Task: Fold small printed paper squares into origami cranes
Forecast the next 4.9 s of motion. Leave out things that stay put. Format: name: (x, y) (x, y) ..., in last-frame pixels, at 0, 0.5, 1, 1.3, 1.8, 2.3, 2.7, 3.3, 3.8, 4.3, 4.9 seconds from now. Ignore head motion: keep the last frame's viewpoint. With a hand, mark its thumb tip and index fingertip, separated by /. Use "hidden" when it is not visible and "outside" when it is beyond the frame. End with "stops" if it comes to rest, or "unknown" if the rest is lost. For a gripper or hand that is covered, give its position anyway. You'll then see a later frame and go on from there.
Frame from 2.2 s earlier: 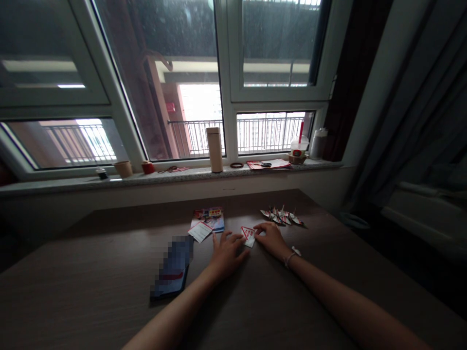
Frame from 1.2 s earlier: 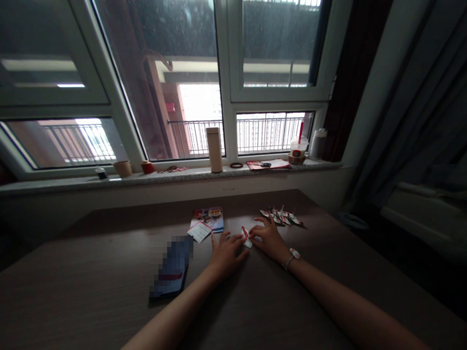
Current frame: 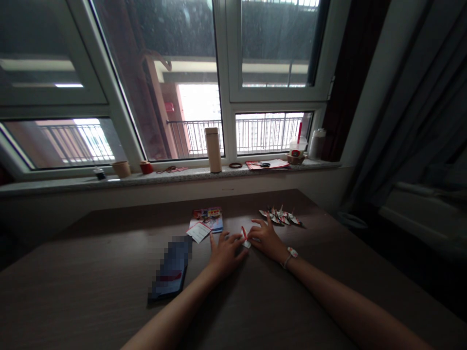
right hand: (249, 240)/(247, 242) (250, 242)/(247, 244) (252, 243)/(246, 244) (252, 242)/(247, 244) (252, 236)/(247, 236) (250, 238)/(248, 236) (251, 238)/(248, 233) (251, 235)/(249, 235) (250, 237)/(250, 236) (252, 234)/(251, 233) (253, 233)/(253, 233)

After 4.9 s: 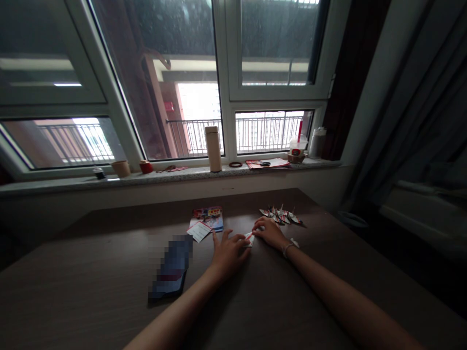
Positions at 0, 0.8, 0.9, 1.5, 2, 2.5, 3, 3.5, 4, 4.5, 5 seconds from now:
right hand: (254, 232)/(253, 232) (253, 239)/(253, 233) (252, 241)/(253, 232) (252, 243)/(253, 233) (254, 239)/(254, 233) (255, 234)/(255, 232) (256, 232)/(256, 232) (257, 227)/(257, 229) (257, 231)/(255, 231) (258, 228)/(253, 231) (254, 238)/(253, 232)

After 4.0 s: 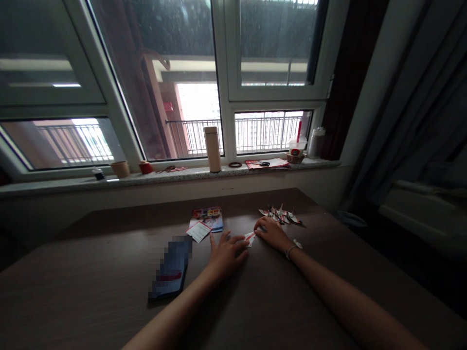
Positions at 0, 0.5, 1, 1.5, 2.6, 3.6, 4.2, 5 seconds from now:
left hand: (247, 252)/(250, 244) (247, 253)/(250, 244) (247, 253)/(251, 243) (245, 252)/(248, 237) (243, 249)/(245, 245) (244, 243)/(244, 244) stops
right hand: (256, 231)/(255, 231) (257, 228)/(253, 231) (254, 238)/(253, 232) (251, 243)/(250, 232) (251, 241)/(247, 242) (250, 247)/(248, 245) (247, 240)/(248, 241) (247, 241)/(246, 240)

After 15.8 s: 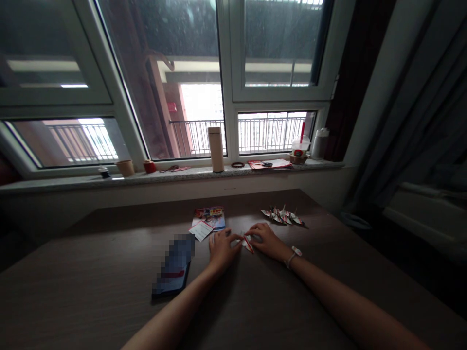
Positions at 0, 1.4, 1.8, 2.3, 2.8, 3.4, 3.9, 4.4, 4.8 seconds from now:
right hand: (250, 242)/(245, 235) (251, 237)/(252, 239) (254, 243)/(251, 244) (255, 247)/(253, 246) (253, 248)/(253, 246) (255, 241)/(252, 242) (255, 235)/(254, 237) stops

